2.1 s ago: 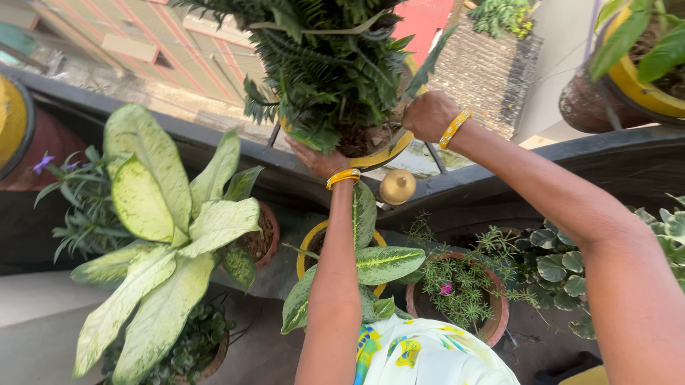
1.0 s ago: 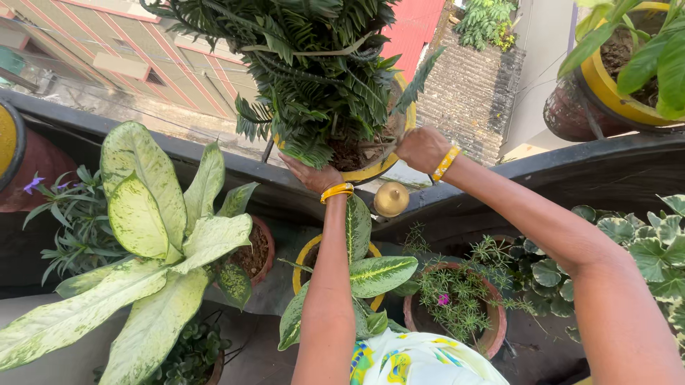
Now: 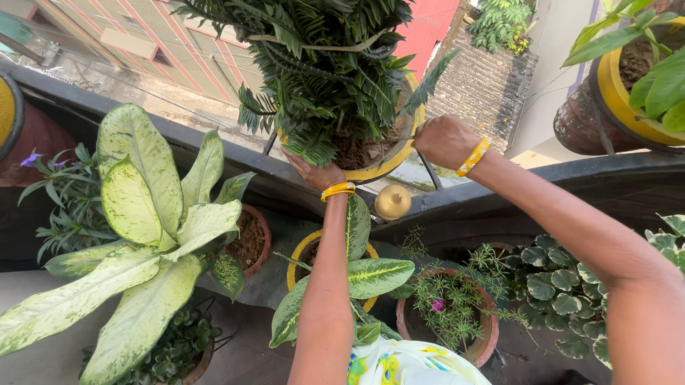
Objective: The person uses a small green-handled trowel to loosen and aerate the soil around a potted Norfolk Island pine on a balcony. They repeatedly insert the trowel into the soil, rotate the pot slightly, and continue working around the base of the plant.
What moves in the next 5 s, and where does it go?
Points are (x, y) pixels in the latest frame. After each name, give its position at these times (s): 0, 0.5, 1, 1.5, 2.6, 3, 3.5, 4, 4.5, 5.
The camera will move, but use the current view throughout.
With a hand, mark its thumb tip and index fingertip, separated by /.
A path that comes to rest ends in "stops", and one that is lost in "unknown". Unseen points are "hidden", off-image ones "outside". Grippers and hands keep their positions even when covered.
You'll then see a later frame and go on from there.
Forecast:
small green-handled trowel: (408, 138) (383, 151) (378, 142) (377, 153) (405, 131) (407, 127) (399, 127) (403, 143) stops
left hand: (323, 158)/(279, 145) (322, 159)/(281, 144) (320, 155)/(280, 148) (333, 157)/(286, 138) (272, 135)/(275, 128) (277, 139)/(271, 125) (273, 139)/(270, 130) (284, 136)/(270, 122) (290, 139)/(271, 124) (282, 140)/(270, 126)
right hand: (429, 140)/(428, 136) (407, 154)/(412, 155) (375, 138)/(381, 141) (368, 150)/(373, 146) (438, 104)/(434, 103) (437, 98)/(436, 95) (430, 101)/(428, 97) (432, 118)/(432, 115) (436, 119)/(437, 117) (438, 119)/(438, 118)

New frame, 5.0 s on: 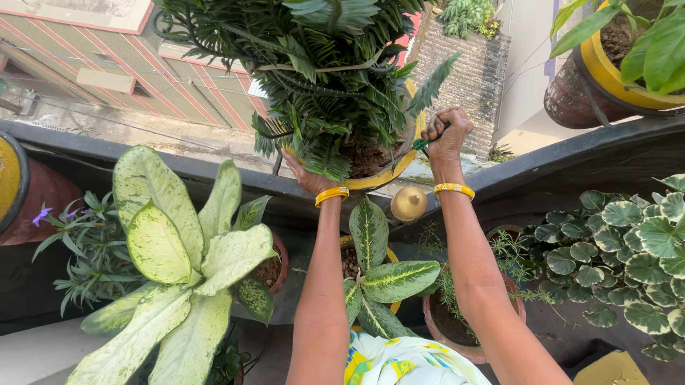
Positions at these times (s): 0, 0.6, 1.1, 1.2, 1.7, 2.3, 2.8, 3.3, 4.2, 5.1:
small green-handled trowel: (416, 144) (417, 152) (434, 123) (415, 134) (421, 143) (419, 113) (430, 135) (418, 139) (432, 127) (413, 124)
left hand: (294, 158)/(280, 147) (294, 161)/(279, 150) (286, 164)/(283, 153) (294, 158)/(280, 146) (285, 162)/(280, 152) (306, 160)/(276, 143) (318, 153)/(280, 151) (285, 165)/(278, 154) (297, 160)/(277, 150) (293, 163)/(279, 151)
right hand: (444, 116)/(444, 115) (449, 123)/(451, 125) (457, 98)/(451, 96) (430, 100)/(425, 101) (450, 118)/(450, 116) (437, 91)/(433, 91) (461, 112)/(455, 109) (442, 100)/(441, 101) (455, 105)/(451, 104) (436, 86)/(438, 92)

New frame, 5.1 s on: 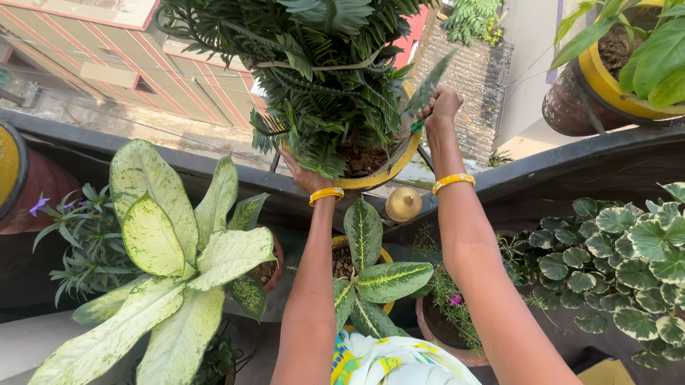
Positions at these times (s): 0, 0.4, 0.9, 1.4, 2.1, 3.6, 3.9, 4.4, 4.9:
small green-handled trowel: (414, 128) (412, 138) (413, 129) (420, 140) (420, 132) (409, 156) (420, 157) (395, 145) (423, 138)
left hand: (294, 161)/(281, 149) (285, 159)/(279, 150) (287, 160)/(280, 149) (285, 160)/(281, 150) (284, 159)/(276, 146) (321, 163)/(285, 153) (351, 186)/(328, 164) (350, 196)/(331, 169) (350, 196)/(335, 166)
right hand: (438, 92)/(439, 98) (439, 109)/(443, 114) (438, 102)/(436, 102) (450, 113)/(450, 112) (450, 101)/(449, 103) (403, 155)/(397, 150) (429, 142)/(422, 141) (404, 127)/(399, 131) (433, 132)/(426, 133)

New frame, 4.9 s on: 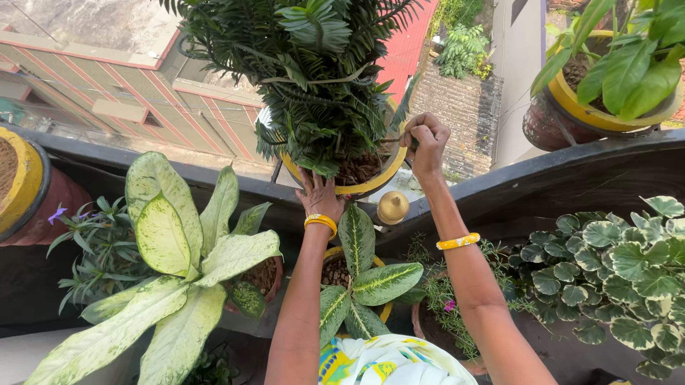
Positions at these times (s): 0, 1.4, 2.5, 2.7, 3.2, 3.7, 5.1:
small green-handled trowel: (406, 140) (404, 157) (402, 152) (420, 152) (413, 137) (428, 125) (407, 139)
right hand: (414, 134)/(407, 135) (409, 148)/(402, 149) (410, 141)/(405, 142) (426, 141)/(419, 143) (425, 123)/(421, 127) (444, 117)/(435, 121) (415, 115)/(413, 120)

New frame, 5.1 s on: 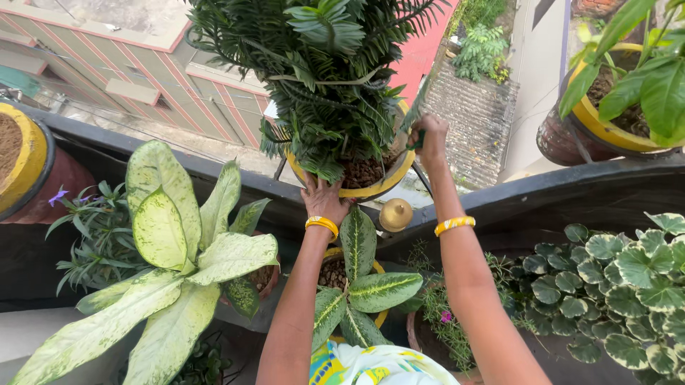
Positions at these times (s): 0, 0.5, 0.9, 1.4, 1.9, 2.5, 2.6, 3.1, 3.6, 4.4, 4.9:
small green-handled trowel: (412, 144) (408, 148) (429, 142) (421, 133) (434, 143) (424, 141) (419, 145) (411, 144) (409, 152) (402, 151) (402, 164)
right hand: (423, 120)/(420, 125) (421, 128)/(415, 131) (442, 128)/(433, 129) (431, 99)/(431, 104) (456, 136)/(446, 137) (447, 118)/(442, 124) (440, 118)/(436, 125) (428, 131)/(423, 134) (434, 131)/(429, 134) (415, 136)/(409, 140) (425, 148)/(422, 149)

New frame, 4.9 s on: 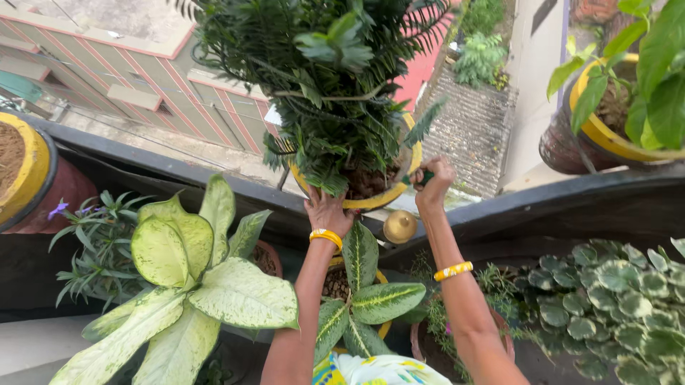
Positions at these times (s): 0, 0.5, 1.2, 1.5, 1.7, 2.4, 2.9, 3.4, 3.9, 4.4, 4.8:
small green-handled trowel: (408, 180) (411, 165) (439, 160) (431, 152) (428, 163) (423, 154) (416, 175) (423, 160) (412, 159) (428, 148) (434, 132)
right hand: (430, 165)/(428, 166) (435, 150)/(432, 151) (465, 153)/(460, 152) (455, 140)/(450, 144) (454, 155)/(449, 157) (450, 137)/(447, 140) (443, 155)/(436, 160) (442, 137)/(439, 143) (423, 145)/(418, 151) (447, 125)/(442, 129) (450, 99)/(448, 105)

